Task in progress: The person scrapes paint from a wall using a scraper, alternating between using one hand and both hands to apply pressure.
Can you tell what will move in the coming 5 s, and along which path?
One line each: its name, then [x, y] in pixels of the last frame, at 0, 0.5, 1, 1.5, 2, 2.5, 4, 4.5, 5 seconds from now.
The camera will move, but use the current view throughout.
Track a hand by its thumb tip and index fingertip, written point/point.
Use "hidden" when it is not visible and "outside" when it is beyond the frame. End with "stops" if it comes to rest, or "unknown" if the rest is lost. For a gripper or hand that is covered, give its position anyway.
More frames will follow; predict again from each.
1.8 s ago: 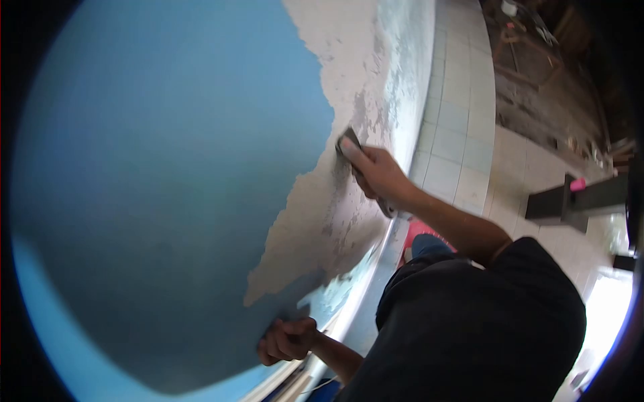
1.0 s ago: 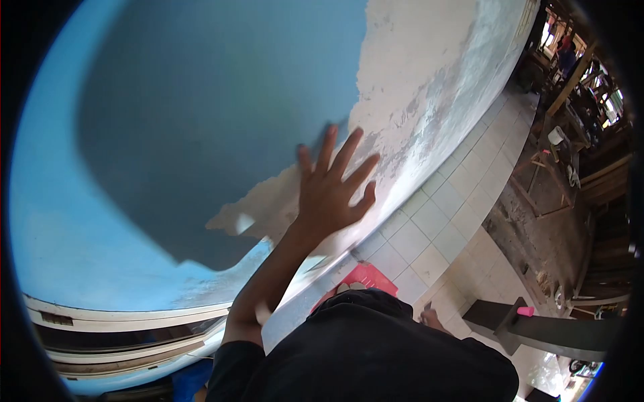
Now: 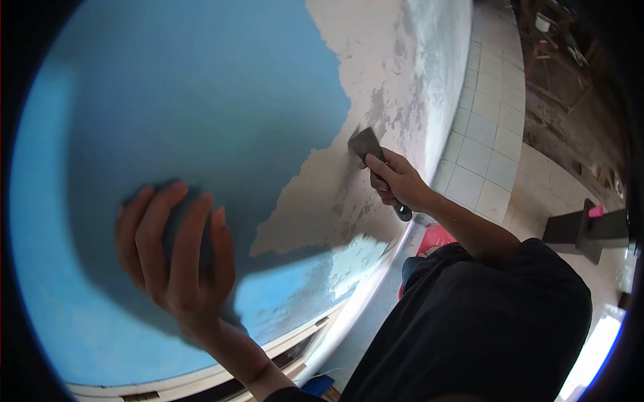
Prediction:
metal paint scraper: [381, 173] [385, 141] [387, 150] [374, 136] [375, 145] [376, 150] [380, 154] [378, 134] [381, 148]
left hand: [211, 209]/[203, 203] [221, 216]/[215, 210] [230, 207]/[220, 198] [238, 208]/[225, 194] [235, 207]/[224, 190] [235, 208]/[225, 190] [244, 208]/[230, 197] [243, 210]/[231, 196] unknown
right hand: [370, 154]/[369, 168] [369, 119]/[371, 143] [367, 126]/[371, 151] [358, 112]/[360, 139] [360, 123]/[368, 144] [356, 125]/[368, 148] [360, 125]/[368, 153] [359, 105]/[365, 133] [360, 115]/[365, 146]

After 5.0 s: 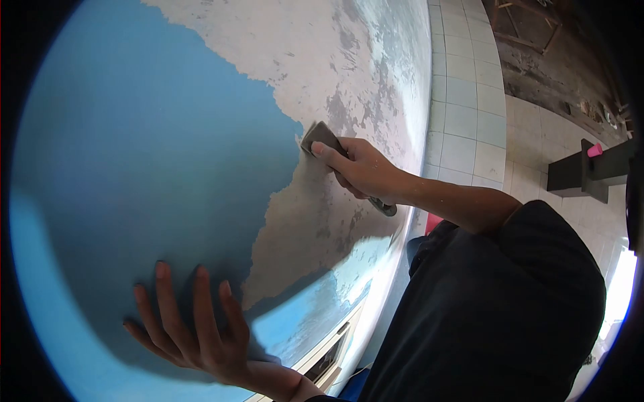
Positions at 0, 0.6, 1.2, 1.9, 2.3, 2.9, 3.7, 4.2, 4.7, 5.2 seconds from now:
metal paint scraper: [347, 168] [347, 169] [348, 169] [348, 153] [347, 154] [346, 158] [342, 151] [347, 158] [345, 150] [342, 151]
right hand: [313, 139]/[330, 168] [316, 141]/[334, 168] [316, 140]/[334, 165] [315, 124]/[333, 152] [319, 131]/[333, 159] [313, 133]/[329, 160] [307, 130]/[325, 157] [310, 132]/[328, 156] [313, 131]/[331, 156] [309, 125]/[328, 152]

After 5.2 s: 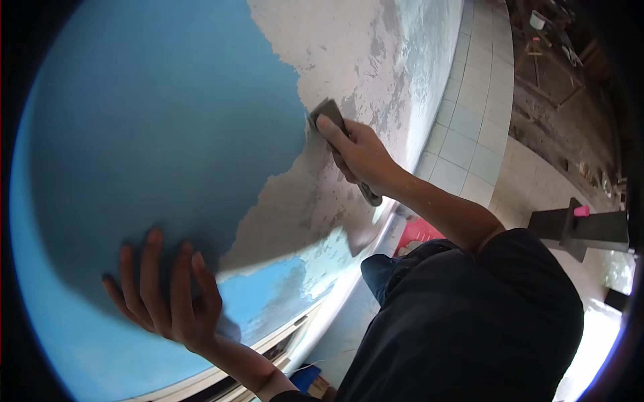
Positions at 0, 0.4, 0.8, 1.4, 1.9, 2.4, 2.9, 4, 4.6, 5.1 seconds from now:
metal paint scraper: [346, 152] [344, 153] [345, 163] [351, 152] [350, 138] [352, 139] [342, 169] [345, 165] [345, 156] [344, 152]
left hand: [188, 253]/[185, 249] [231, 292]/[227, 287] [226, 320]/[204, 329] [230, 327]/[208, 327] [242, 327]/[241, 339] [244, 326]/[264, 350] [230, 326]/[210, 322] [230, 326]/[212, 322] [227, 326]/[210, 322] [233, 329]/[217, 327]

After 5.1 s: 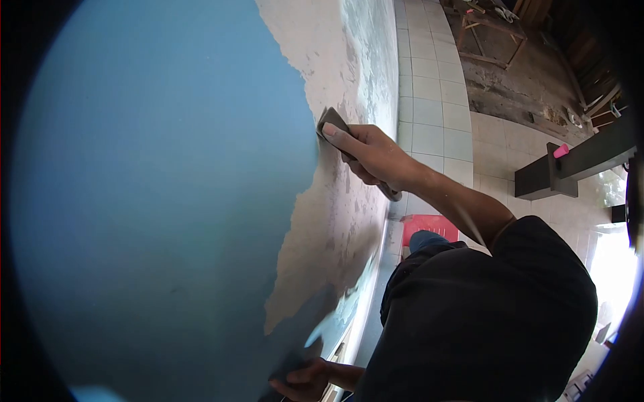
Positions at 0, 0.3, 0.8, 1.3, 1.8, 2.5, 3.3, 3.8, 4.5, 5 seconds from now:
metal paint scraper: [358, 154] [355, 148] [357, 144] [361, 156] [403, 185] [476, 219] [384, 195] [357, 200] [350, 224] [349, 232]
left hand: [289, 378]/[270, 382] [289, 378]/[267, 381] [289, 379]/[268, 380] [287, 375]/[267, 378] [305, 367]/[276, 374] [392, 204]/[374, 175] [322, 344]/[318, 339] [296, 374]/[294, 366] [299, 375]/[300, 368] [298, 379]/[300, 368]
right hand: [328, 129]/[342, 163] [327, 114]/[340, 153] [327, 112]/[346, 147] [330, 126]/[345, 159] [393, 180]/[396, 177] [470, 226]/[473, 216] [382, 207]/[371, 172] [333, 175]/[337, 191] [323, 184]/[336, 211] [318, 191]/[334, 218]

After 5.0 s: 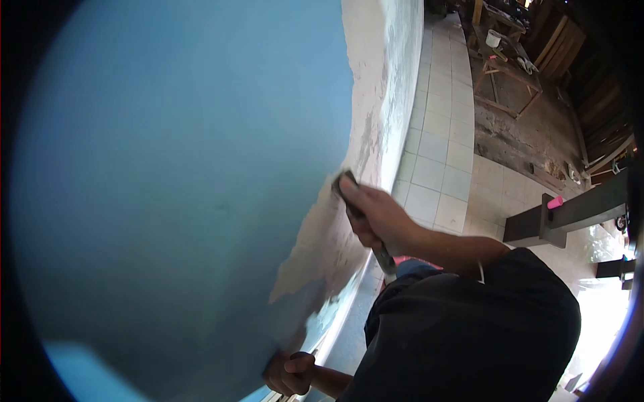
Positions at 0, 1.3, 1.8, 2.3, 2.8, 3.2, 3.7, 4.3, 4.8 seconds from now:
metal paint scraper: [363, 221] [364, 212] [365, 206] [363, 194] [364, 200] [365, 208] [368, 194] [369, 212] [368, 197]
right hand: [344, 178]/[351, 207] [348, 167]/[348, 199] [349, 161]/[351, 192] [353, 147]/[351, 178] [350, 155]/[352, 186] [350, 167]/[345, 198] [353, 160]/[350, 186] [347, 178]/[353, 207] [349, 161]/[355, 189]

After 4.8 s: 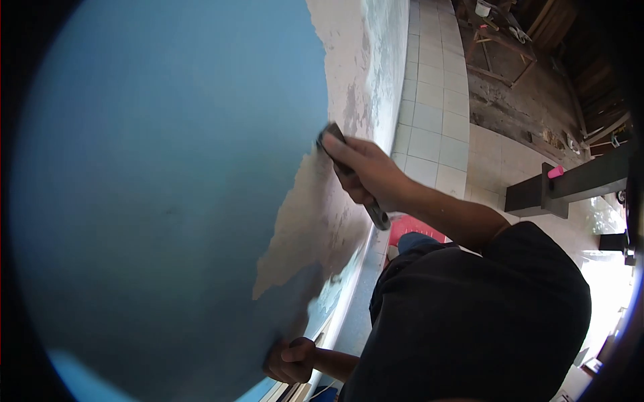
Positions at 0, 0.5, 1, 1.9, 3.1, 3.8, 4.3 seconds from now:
metal paint scraper: [353, 176] [355, 179] [355, 175] [355, 172] [358, 162] [388, 216] [384, 225]
left hand: [282, 353]/[292, 350] [282, 354]/[292, 349] [281, 353]/[290, 348] [275, 354]/[284, 343] [280, 350]/[288, 348] [405, 240]/[390, 226] [394, 237]/[382, 232]
right hand: [328, 138]/[339, 168] [328, 143]/[342, 172] [330, 139]/[342, 169] [327, 138]/[341, 168] [333, 127]/[342, 159] [383, 214]/[375, 208] [443, 221]/[436, 209]

